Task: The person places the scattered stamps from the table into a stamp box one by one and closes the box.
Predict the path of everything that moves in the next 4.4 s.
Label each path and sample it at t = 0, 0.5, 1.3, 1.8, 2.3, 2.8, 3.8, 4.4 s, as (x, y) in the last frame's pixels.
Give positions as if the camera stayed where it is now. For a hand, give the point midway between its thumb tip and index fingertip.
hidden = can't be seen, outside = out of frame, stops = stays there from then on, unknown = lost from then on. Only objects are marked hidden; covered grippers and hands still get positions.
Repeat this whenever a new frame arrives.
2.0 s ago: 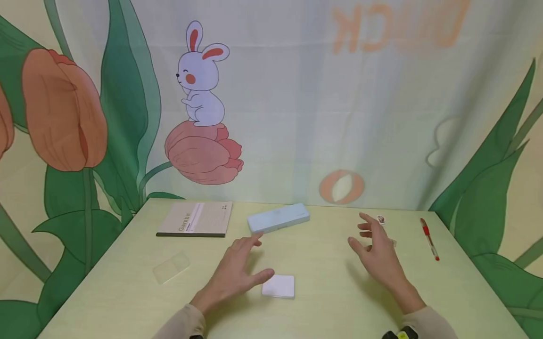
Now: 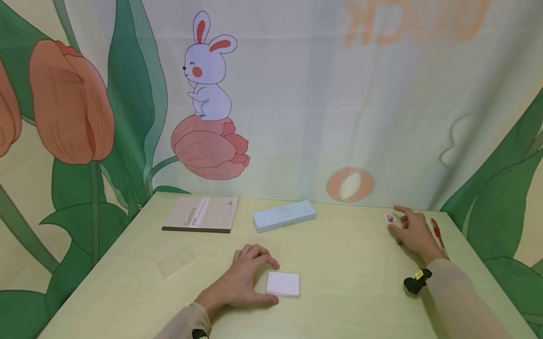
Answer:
white stamp with red picture: (389, 218) (390, 219) (394, 220) (390, 218) (374, 219) (353, 223) (303, 238) (282, 266)
right hand: (382, 212) (382, 212) (382, 216) (380, 209) (367, 210) (349, 215) (303, 230) (283, 255)

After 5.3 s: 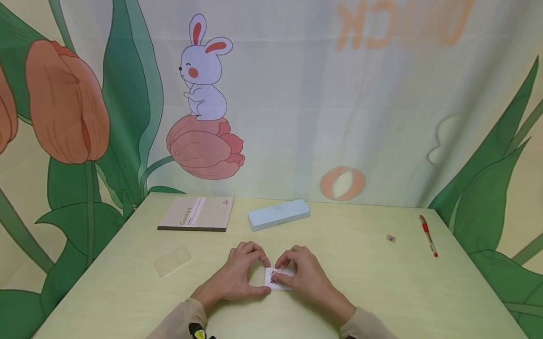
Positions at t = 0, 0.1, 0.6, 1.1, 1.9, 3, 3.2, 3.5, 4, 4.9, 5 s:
right hand: (274, 266) (274, 266) (274, 264) (284, 243) (356, 192) (387, 205) (385, 211) (380, 219) (379, 230) stops

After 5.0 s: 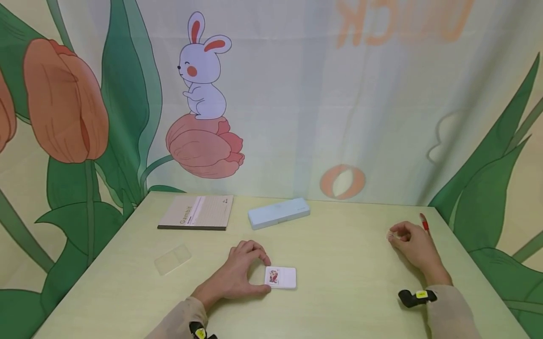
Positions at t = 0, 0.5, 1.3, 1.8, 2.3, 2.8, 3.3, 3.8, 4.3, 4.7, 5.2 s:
small tan stamp: (391, 235) (388, 234) (373, 217) (353, 215) (335, 223) (313, 239) (293, 261) (290, 274) stops
right hand: (380, 228) (379, 224) (367, 209) (347, 209) (328, 216) (309, 230) (292, 251) (287, 263) (287, 266) (288, 260) (292, 260)

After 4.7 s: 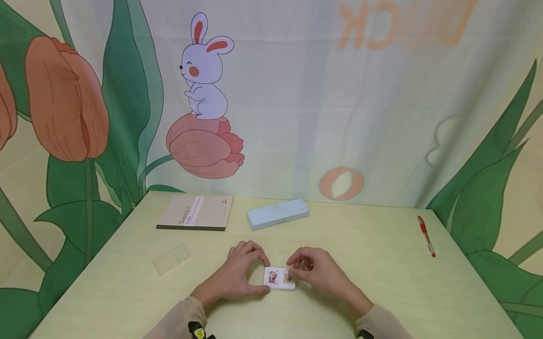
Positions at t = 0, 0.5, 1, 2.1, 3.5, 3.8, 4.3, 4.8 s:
clear plastic box lid: (171, 259) (171, 259) (171, 259) hidden (173, 261) (175, 263) (180, 263) (197, 254)
left hand: (270, 270) (270, 270) (270, 269) (232, 224) (182, 254) (185, 256) (188, 256) (202, 247)
right hand: (288, 261) (291, 261) (291, 272) stops

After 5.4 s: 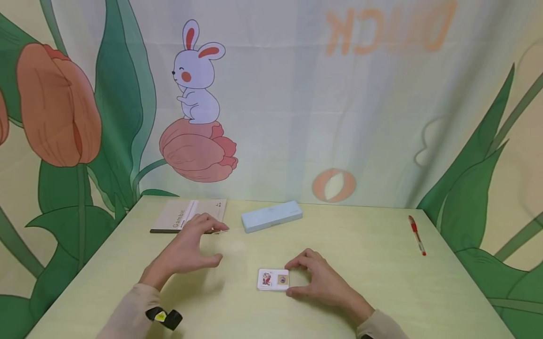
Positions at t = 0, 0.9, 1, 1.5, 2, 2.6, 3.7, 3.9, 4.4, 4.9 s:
clear plastic box lid: (226, 246) (262, 260) (265, 264) (271, 272) (273, 276) stops
left hand: (229, 238) (261, 252) (263, 255) (269, 264) (270, 266) (271, 270) (266, 271) stops

